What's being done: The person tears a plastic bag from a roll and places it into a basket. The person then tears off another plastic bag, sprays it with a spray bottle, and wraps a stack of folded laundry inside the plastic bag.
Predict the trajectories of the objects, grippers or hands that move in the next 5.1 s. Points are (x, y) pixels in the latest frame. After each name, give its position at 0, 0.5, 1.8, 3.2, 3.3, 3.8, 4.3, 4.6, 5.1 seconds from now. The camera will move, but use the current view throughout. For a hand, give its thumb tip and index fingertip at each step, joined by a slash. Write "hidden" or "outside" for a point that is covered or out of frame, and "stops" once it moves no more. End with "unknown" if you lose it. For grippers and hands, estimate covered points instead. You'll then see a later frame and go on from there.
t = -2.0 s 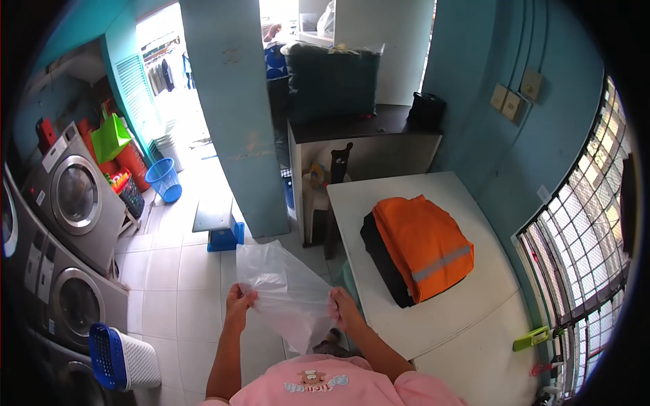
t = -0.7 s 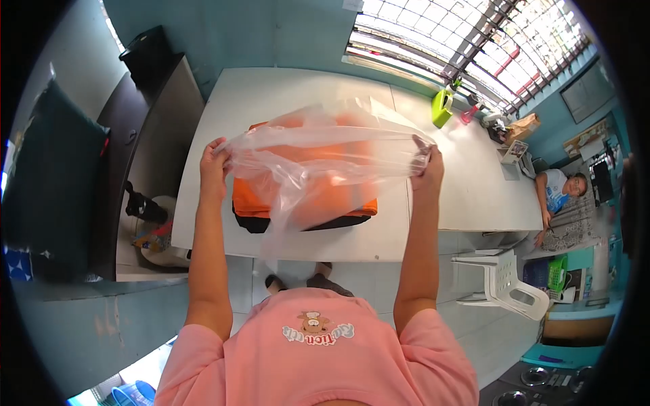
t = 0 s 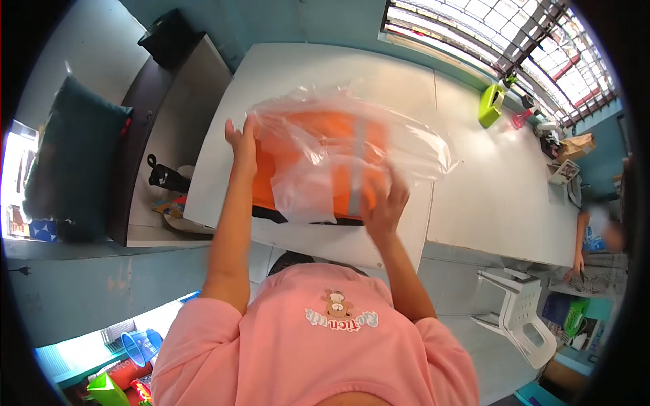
clear plastic bag: (335, 147) (338, 141) (326, 127) (323, 125) (330, 128) (356, 151) (363, 160) (363, 218) (285, 332)
left hand: (249, 117)/(231, 121) (298, 175)/(294, 172) (286, 185)/(291, 171) (283, 169)/(291, 163) (267, 150)/(280, 138) (247, 108)/(259, 104) (332, 169)/(361, 141) (278, 246)/(271, 230) (190, 391)/(175, 384)
right hand: (366, 190)/(373, 179) (362, 166)/(364, 161) (358, 185)/(361, 177) (306, 164)/(308, 167) (339, 137)/(335, 142) (493, 192)/(487, 196) (414, 226)/(417, 223) (420, 246)/(434, 228) (317, 337)/(311, 323)

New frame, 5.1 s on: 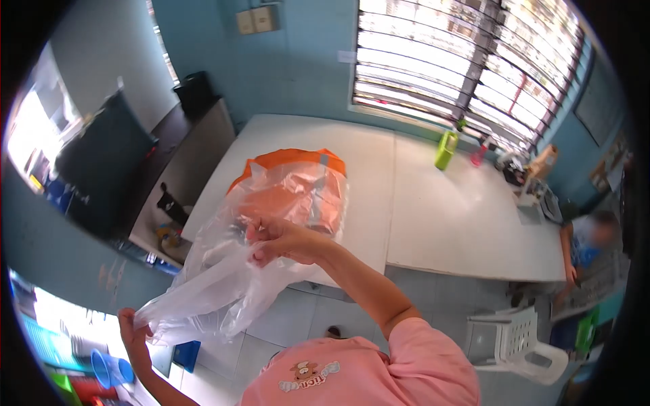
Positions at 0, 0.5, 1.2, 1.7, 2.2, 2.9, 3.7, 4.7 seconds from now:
clear plastic bag: (239, 264) (162, 364) hidden (177, 368) outside (341, 330) (349, 264) (387, 297)
pink spray bottle: (479, 154) (479, 154) (479, 154) (479, 154) (479, 154) (479, 154) (479, 154) (444, 176)
left hand: (143, 329)/(133, 314) (138, 399)/(132, 392) unknown
right hand: (259, 254)/(256, 240) (168, 294)/(159, 292) (71, 301)/(51, 288) (178, 287)/(167, 282) (344, 267)/(334, 269) (445, 190)/(437, 185) (479, 149)/(492, 146) (452, 158)/(435, 140)

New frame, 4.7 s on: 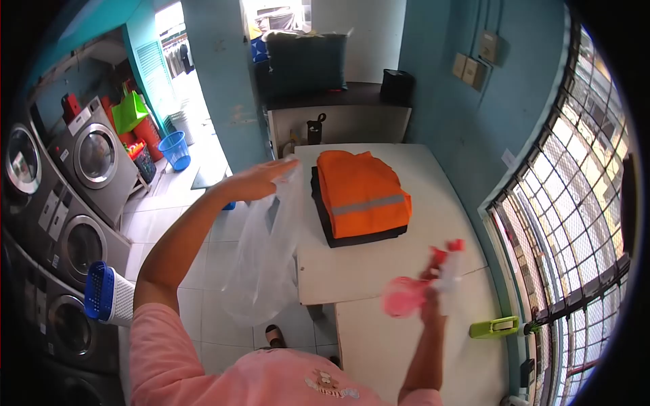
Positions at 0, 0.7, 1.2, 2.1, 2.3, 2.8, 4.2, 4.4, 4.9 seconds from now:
clear plastic bag: (264, 254) (205, 212) (206, 97) (351, 125) (356, 130) (351, 134) (379, 157) (369, 156) (366, 155)
pink spray bottle: (418, 290) (250, 240) (319, 97) (349, 175) (353, 184) (351, 190) (382, 223) (421, 253) (504, 365)
left hand: (263, 188)/(296, 160) (198, 182)/(218, 168) (184, 98)/(196, 65) (321, 100)/(353, 87) (324, 110)/(356, 100) (324, 116)/(352, 105) (347, 133)/(360, 116) (342, 133)/(346, 114) (337, 130)/(338, 117)
right hand: (431, 275)/(443, 249) (244, 226)/(257, 210) (303, 58)/(306, 47) (353, 143)/(354, 141) (358, 150)/(359, 151) (353, 160)/(356, 155) (378, 193)/(381, 189) (414, 239)/(423, 227) (517, 358)/(520, 368)

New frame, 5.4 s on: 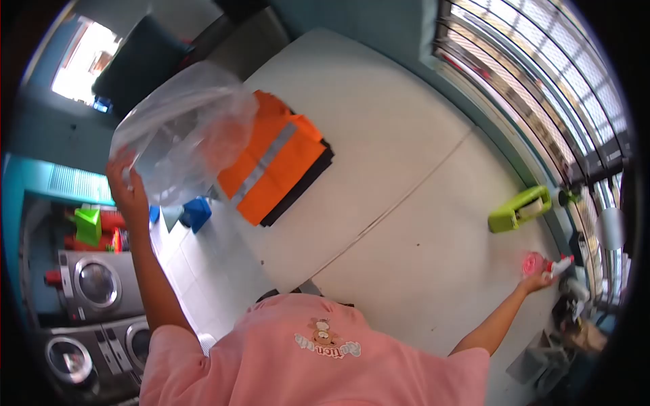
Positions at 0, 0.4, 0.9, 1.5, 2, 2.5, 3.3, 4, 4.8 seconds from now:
clear plastic bag: (185, 132) (162, 140) (133, 152) (133, 130) (155, 99) (163, 87) outside (320, 34) (332, 65)
left hand: (132, 169)/(131, 156) (124, 158)/(121, 148) (113, 150)/(109, 142) (110, 107)/(104, 94) (115, 74)/(117, 52) (143, 51)/(140, 28) outside (260, 64)/(265, 62) (314, 113)/(321, 122)
right hand: (545, 261)/(553, 270) (427, 259)/(435, 249) (231, 236)/(220, 232) (214, 218)/(217, 215) (199, 101)/(218, 82) (210, 55)/(207, 36) unknown

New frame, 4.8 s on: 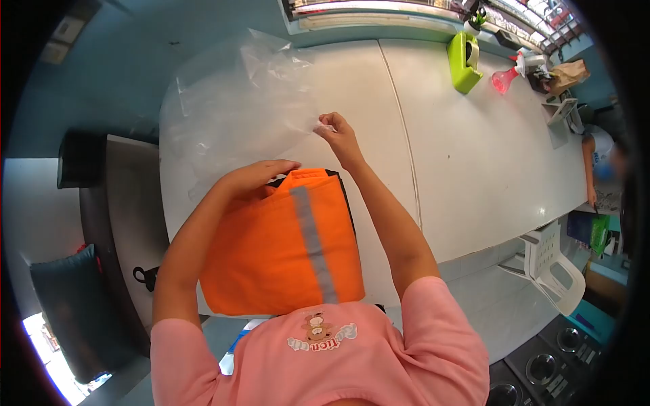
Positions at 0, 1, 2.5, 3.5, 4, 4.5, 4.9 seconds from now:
clear plastic bag: (242, 107) (260, 121) (268, 149) (230, 142) (235, 142) (234, 148) (217, 153)
stack of folded orange and black laundry: (284, 244) (280, 257) (265, 274) (264, 251) (270, 254) (272, 260) (278, 259)
left hand: (289, 163)/(297, 164) (317, 182)/(317, 194) (255, 185)/(257, 177) (205, 176)/(200, 174) (203, 167)/(209, 162) (206, 181)/(207, 178) (208, 208)/(211, 214)
right hand: (315, 128)/(321, 125) (344, 166)/(344, 163) (354, 242)/(355, 241) (214, 201)/(215, 198) (204, 207)/(227, 205) (202, 219)/(222, 212) (210, 211)/(221, 204)

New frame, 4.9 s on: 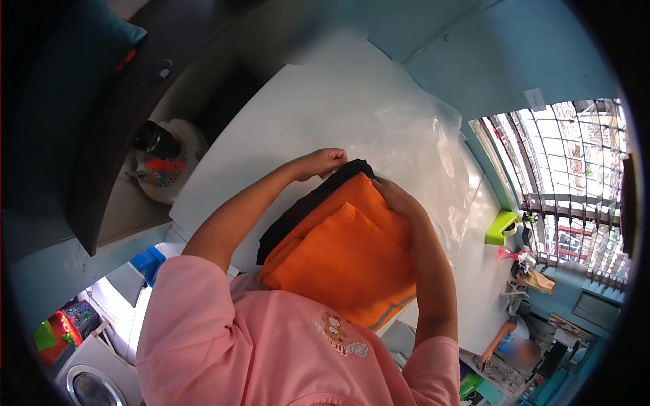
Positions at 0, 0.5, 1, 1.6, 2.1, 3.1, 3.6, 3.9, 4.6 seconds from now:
clear plastic bag: (421, 157) (414, 162) (418, 183) (443, 212) (424, 225) (407, 199) (399, 200) (391, 207) (378, 233)
stack of folded orange and black laundry: (340, 249) (348, 243) (348, 243) (348, 243) (348, 243) (348, 243) (346, 249) (337, 260) (333, 268)
left hand: (348, 165)/(343, 171) (341, 160)/(336, 157) (343, 214)/(348, 212) (381, 255)/(394, 250) (332, 262)/(341, 262) (310, 199)/(314, 187) (306, 200)/(307, 193) (286, 245)/(286, 241) (239, 263)/(244, 262)
right hand: (369, 180)/(363, 177) (371, 232)/(375, 198) (347, 239)/(355, 217) (423, 287)/(428, 284) (393, 310)/(396, 311) (385, 298)/(392, 299) (383, 289)/(390, 286) (367, 300)/(373, 297) (384, 327)/(386, 328)

